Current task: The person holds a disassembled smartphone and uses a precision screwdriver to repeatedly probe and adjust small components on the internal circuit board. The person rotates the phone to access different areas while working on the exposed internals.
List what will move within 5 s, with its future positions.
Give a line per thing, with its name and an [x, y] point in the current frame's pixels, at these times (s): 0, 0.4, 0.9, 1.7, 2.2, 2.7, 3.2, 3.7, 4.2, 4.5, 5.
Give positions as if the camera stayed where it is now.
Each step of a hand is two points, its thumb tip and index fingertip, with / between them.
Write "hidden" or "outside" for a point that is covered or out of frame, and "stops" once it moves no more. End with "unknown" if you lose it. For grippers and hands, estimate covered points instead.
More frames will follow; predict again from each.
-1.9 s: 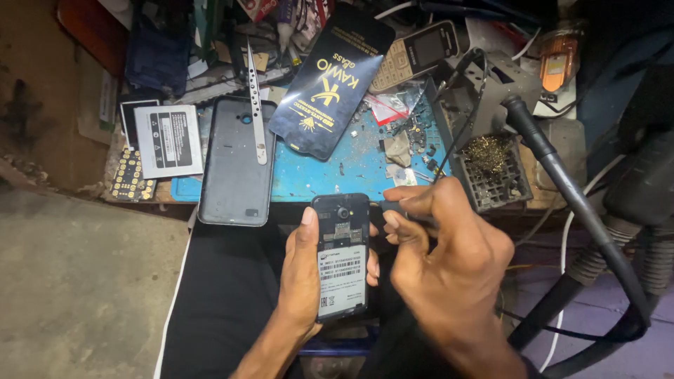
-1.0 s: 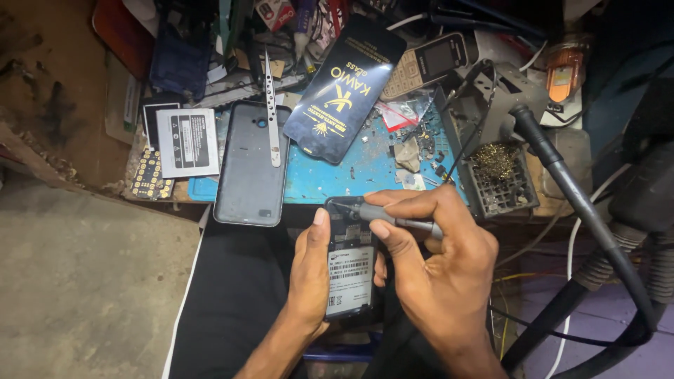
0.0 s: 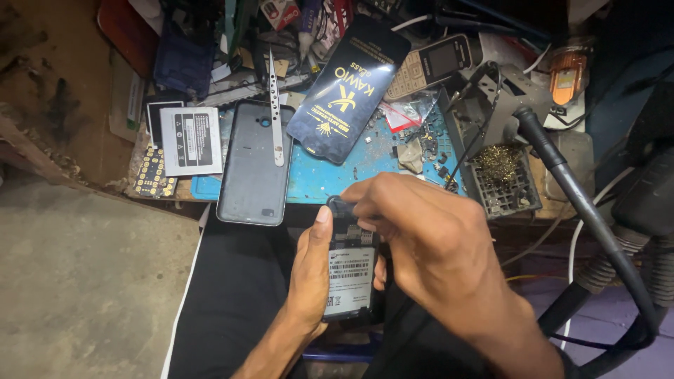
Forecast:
black smartphone with exposed back and white label: [350, 259] [348, 260] [348, 262] [347, 263] [328, 262] [327, 250] [327, 250] [326, 249] [311, 246] [316, 249] [324, 246]
silver precision screwdriver: hidden hidden hidden [439, 222] [447, 253] [463, 246] [442, 212] [449, 218] [429, 255] [419, 262] [420, 261]
left hand: [317, 210]/[370, 232] [318, 207]/[376, 240] [320, 210]/[377, 244] [313, 213]/[377, 238] [281, 225]/[352, 221] [310, 233]/[329, 216] [311, 232]/[330, 218] [317, 233]/[331, 216] [339, 239]/[342, 225] [301, 223]/[336, 220] [341, 256]/[339, 204]
right hand: [381, 221]/[373, 210] [378, 217]/[353, 203] [377, 211]/[356, 201] [441, 215]/[453, 211] [441, 254]/[456, 244] [455, 246]/[476, 237] [433, 212]/[443, 207] [439, 220]/[453, 213] [438, 262]/[444, 246] [427, 267]/[434, 248] [427, 262]/[432, 246]

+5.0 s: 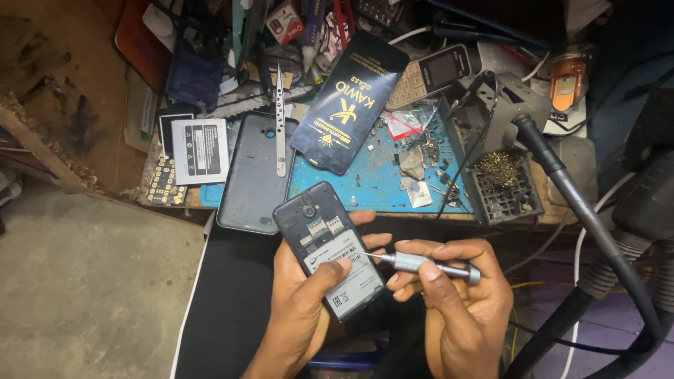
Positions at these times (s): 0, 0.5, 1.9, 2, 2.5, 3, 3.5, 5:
black smartphone with exposed back and white label: [329, 251] [323, 256] [322, 256] [321, 256] [319, 256] [318, 255] [319, 255] [335, 265]
silver precision screwdriver: [423, 265] [422, 259] [425, 272] [425, 272] [431, 278] [433, 278] [432, 279] [450, 261]
left hand: [345, 260]/[343, 210] [354, 249]/[353, 239] [351, 250]/[353, 243] [351, 250]/[352, 243] [354, 250]/[352, 247] [353, 248]/[351, 244] [353, 248]/[351, 244] [278, 231]/[359, 231]
right hand: [430, 266]/[435, 251] [439, 262]/[442, 250] [432, 273]/[445, 258] [433, 275]/[445, 260] [434, 279]/[450, 269] [437, 280]/[454, 269] [434, 281]/[453, 269] [465, 267]/[480, 253]

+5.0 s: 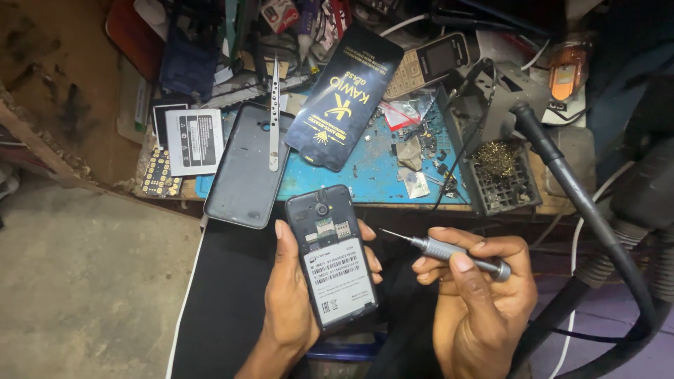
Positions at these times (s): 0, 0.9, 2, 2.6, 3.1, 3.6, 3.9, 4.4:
black smartphone with exposed back and white label: [332, 257] [331, 258] [301, 236] [263, 220] [268, 221] [275, 223] stops
silver precision screwdriver: [448, 253] [435, 253] [452, 262] [420, 283] [414, 283] [411, 286] [407, 289] [419, 282]
left hand: [274, 223]/[356, 223] [289, 228]/[354, 226] [240, 215]/[320, 195] [192, 207]/[274, 173] [195, 208]/[281, 175] [211, 212]/[294, 180] [210, 209]/[290, 178] [211, 204]/[293, 183]
right hand: [463, 259]/[478, 245] [446, 259]/[461, 245] [475, 268]/[486, 249] [425, 286]/[441, 273] [417, 285]/[434, 274] [409, 286]/[427, 278] [400, 289]/[419, 280] [424, 285]/[442, 274]

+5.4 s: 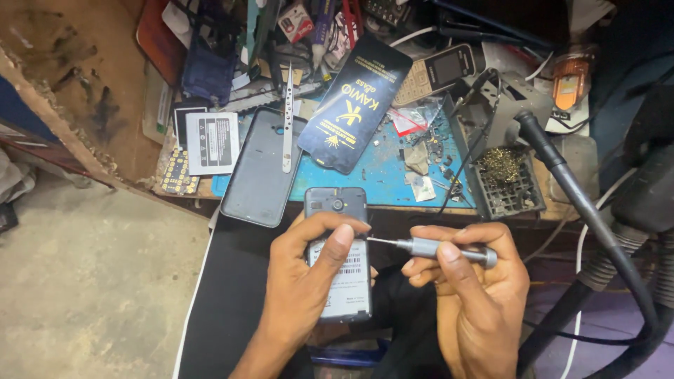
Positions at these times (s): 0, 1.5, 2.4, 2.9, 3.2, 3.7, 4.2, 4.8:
black smartphone with exposed back and white label: [338, 255] [346, 261] [345, 261] [347, 261] [347, 261] [346, 259] [330, 245] [314, 225]
silver precision screwdriver: [434, 248] [412, 268] [408, 269] [408, 269] [407, 271] [411, 266] [441, 265] [449, 292]
left hand: [351, 230]/[363, 235] [331, 230]/[357, 233] [328, 228]/[354, 233] [331, 228]/[356, 233] [330, 229]/[357, 233] [330, 227]/[358, 222] [331, 233]/[287, 185] [296, 215]/[285, 170]
right hand: [450, 249]/[457, 235] [412, 274]/[435, 265] [407, 275]/[429, 268] [407, 274]/[432, 267] [407, 277]/[429, 269] [412, 272]/[436, 263] [446, 272]/[471, 260] [458, 302]/[472, 293]

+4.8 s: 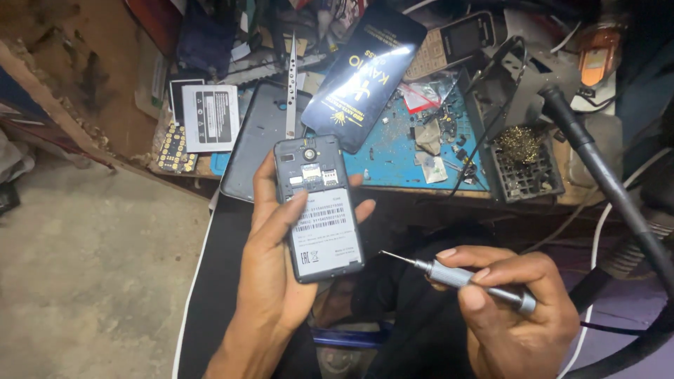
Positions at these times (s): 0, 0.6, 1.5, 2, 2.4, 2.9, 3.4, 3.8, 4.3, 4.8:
black smartphone with exposed back and white label: [318, 207] [307, 201] [306, 201] [307, 201] [307, 200] [306, 200] [307, 201] [312, 202] [333, 157] [304, 145]
silver precision screwdriver: [459, 279] [428, 286] [419, 287] [418, 290] [426, 288] [421, 294] [420, 295] [420, 295] [480, 249] [448, 214]
left hand: [299, 196]/[288, 149] [255, 177]/[289, 132] [256, 177]/[290, 135] [257, 176]/[290, 133] [256, 174]/[284, 125] [256, 175]/[282, 123] [258, 176]/[284, 124] [266, 178]/[288, 124] [293, 137]/[299, 91] [304, 131]/[259, 94]
right hand: [468, 289]/[483, 280] [429, 295]/[447, 284] [418, 296]/[436, 282] [412, 297]/[428, 288] [426, 294]/[440, 283] [414, 296]/[415, 284] [412, 296]/[413, 285] [411, 294]/[410, 282] [468, 258]/[474, 238] [443, 219]/[462, 200]

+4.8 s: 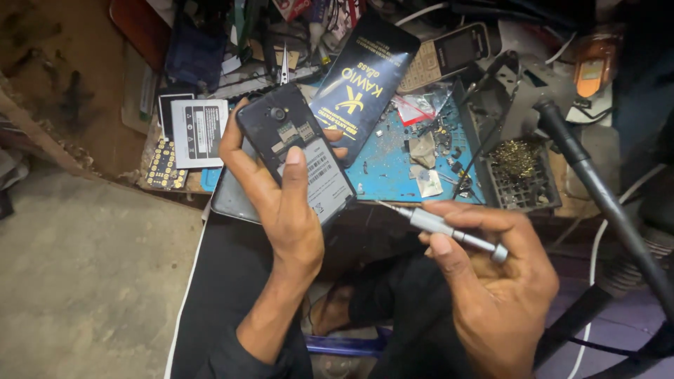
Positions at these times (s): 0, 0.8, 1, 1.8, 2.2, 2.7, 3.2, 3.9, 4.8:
silver precision screwdriver: [443, 228] [428, 210] stops
right hand: [438, 234]/[458, 215] [423, 217]/[452, 202] [424, 218]/[453, 203] [420, 223]/[451, 208] [419, 225]/[450, 210] [420, 223]/[449, 208] stops

